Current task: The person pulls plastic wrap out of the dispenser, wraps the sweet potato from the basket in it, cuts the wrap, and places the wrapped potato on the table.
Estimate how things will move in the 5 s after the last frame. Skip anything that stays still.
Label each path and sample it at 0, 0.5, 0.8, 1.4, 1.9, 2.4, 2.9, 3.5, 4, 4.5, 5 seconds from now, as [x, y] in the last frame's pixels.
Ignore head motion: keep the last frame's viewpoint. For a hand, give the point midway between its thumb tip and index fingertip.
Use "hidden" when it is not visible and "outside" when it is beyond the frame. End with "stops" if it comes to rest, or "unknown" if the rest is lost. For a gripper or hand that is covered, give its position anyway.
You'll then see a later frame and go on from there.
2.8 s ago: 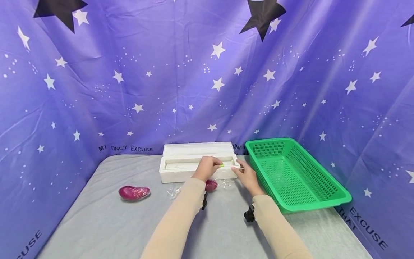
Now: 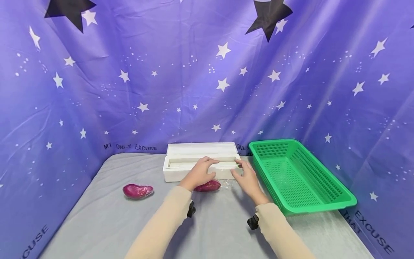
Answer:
purple sweet potato: [208, 186] [210, 186] [209, 185] [210, 188] [209, 190] [210, 193] [210, 202] [209, 207] [209, 204] [211, 203] [208, 200]
clear plastic wrap sheet: [223, 186] [209, 184] [208, 183] [208, 186] [208, 188] [208, 189] [208, 195] [208, 203] [207, 203] [208, 201] [209, 198]
left hand: [220, 168] [208, 180] [207, 185] [205, 191] [205, 194] [205, 197] [204, 204] [203, 206] [202, 200] [209, 204] [208, 202]
right hand: [236, 166] [220, 180] [216, 184] [216, 187] [216, 190] [216, 193] [217, 201] [218, 204] [217, 199] [217, 198] [214, 197]

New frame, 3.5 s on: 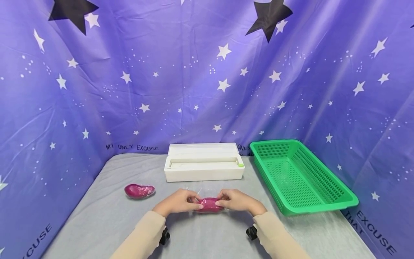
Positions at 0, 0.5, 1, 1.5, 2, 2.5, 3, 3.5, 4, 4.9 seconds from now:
purple sweet potato: [209, 205] [208, 203] [209, 201] [208, 199] [208, 198] [208, 195] [209, 193] [209, 191] [211, 197] [211, 200]
clear plastic wrap sheet: [209, 203] [208, 203] [209, 201] [210, 198] [208, 198] [208, 195] [209, 193] [211, 192] [218, 202] [211, 210]
left hand: [204, 206] [203, 200] [210, 204] [209, 202] [209, 200] [207, 195] [207, 189] [209, 188] [209, 195] [208, 204]
right hand: [219, 204] [218, 199] [218, 198] [215, 197] [214, 201] [214, 195] [214, 189] [214, 187] [214, 191] [213, 197]

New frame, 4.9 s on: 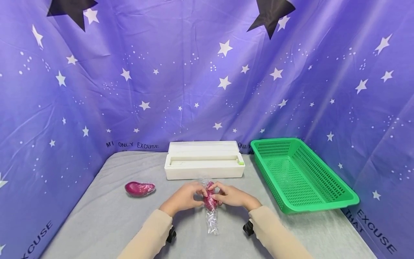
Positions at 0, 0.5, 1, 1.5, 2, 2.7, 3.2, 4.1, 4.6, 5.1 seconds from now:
clear plastic wrap sheet: [212, 209] [213, 211] [214, 204] [213, 202] [211, 198] stops
left hand: [209, 202] [215, 212] [214, 205] [214, 202] [214, 204] [213, 201] [213, 196] [207, 189] [208, 185] [212, 184]

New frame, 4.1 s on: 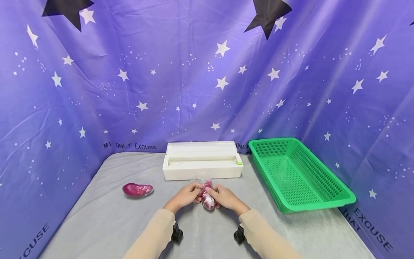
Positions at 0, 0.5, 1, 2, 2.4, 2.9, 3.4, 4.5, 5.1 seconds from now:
left hand: [205, 189] [206, 186] [210, 185] [210, 185] [210, 188] [211, 196] [210, 198] [210, 201] [206, 199]

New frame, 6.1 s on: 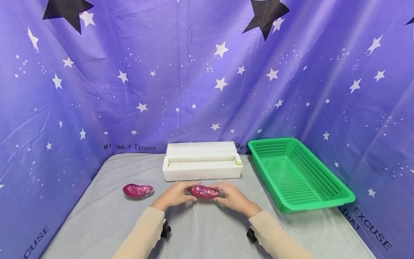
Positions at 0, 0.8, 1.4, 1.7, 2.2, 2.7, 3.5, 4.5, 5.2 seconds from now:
purple sweet potato: [204, 192] [202, 186] [201, 187] [197, 184] [191, 184] [181, 186] [152, 190] [130, 201] [132, 203]
clear plastic wrap sheet: [204, 192] [202, 186] [201, 187] [197, 184] [191, 184] [181, 186] [152, 190] [130, 201] [132, 203]
left hand: [201, 192] [198, 185] [197, 184] [192, 179] [185, 181] [174, 182] [143, 189] [118, 201] [120, 202]
right hand: [214, 194] [213, 184] [211, 188] [209, 186] [205, 184] [198, 187] [170, 190] [146, 203] [148, 205]

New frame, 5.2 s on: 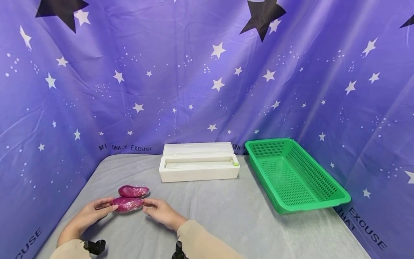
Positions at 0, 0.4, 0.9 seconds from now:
right hand: [144, 207] [145, 207] [152, 203]

